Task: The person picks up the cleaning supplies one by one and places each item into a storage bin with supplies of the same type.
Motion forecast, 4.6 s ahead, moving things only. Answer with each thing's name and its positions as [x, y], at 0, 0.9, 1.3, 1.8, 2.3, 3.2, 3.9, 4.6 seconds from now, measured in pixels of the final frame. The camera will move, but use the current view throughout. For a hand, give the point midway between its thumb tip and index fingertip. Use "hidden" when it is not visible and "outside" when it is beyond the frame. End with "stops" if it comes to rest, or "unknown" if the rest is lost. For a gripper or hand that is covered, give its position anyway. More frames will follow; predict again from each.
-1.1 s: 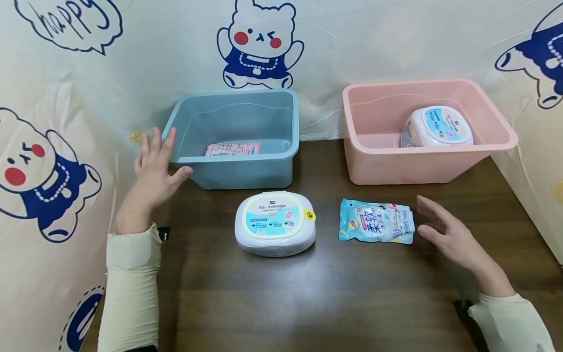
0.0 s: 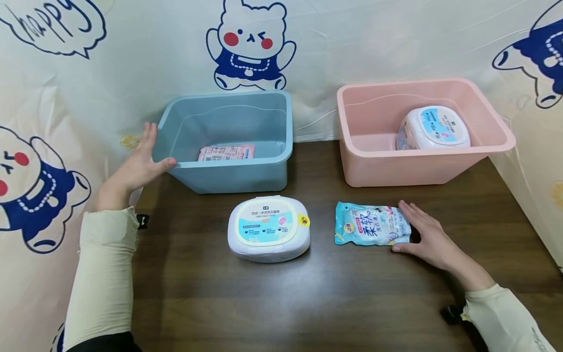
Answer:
light blue detergent pouch: [372, 224] [372, 224] [375, 219] [372, 207] [369, 179] [329, 131] [290, 116] [262, 110]
right hand: [389, 225] [384, 221] [389, 217] [388, 206] [388, 177] [346, 127] [307, 110] [276, 104]

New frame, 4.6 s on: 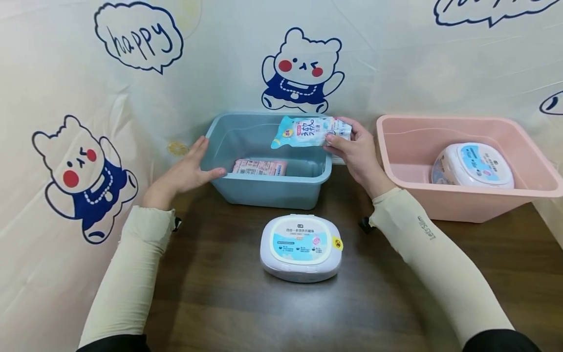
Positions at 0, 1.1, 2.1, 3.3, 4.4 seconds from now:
light blue detergent pouch: [311, 131] [280, 127] [294, 169] stops
right hand: [323, 126] [287, 116] [285, 113] [333, 128] [497, 158]

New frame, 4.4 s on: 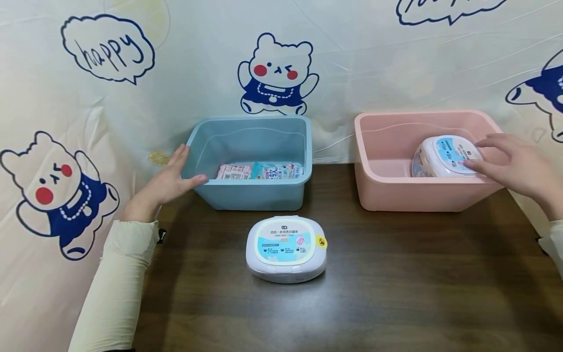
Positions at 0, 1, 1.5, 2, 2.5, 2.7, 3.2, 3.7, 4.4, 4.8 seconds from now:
white laundry pod box with yellow sticker: [286, 248] [286, 248] [286, 248] [287, 249] [292, 247] [294, 245] [300, 241] [309, 228] [328, 190] [340, 170]
right hand: [467, 150] [493, 154] stops

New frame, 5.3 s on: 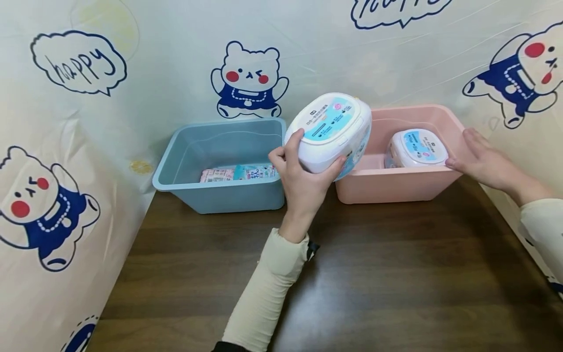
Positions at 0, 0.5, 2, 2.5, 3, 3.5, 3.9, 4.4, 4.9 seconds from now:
white laundry pod box with yellow sticker: [329, 132] [348, 111] [377, 107] [379, 107] [381, 151] [381, 151] [381, 151] [389, 151] [396, 148]
left hand: [314, 142] [341, 120] [371, 112] [371, 112] [374, 108] [367, 108] [379, 112] [365, 149] [373, 133]

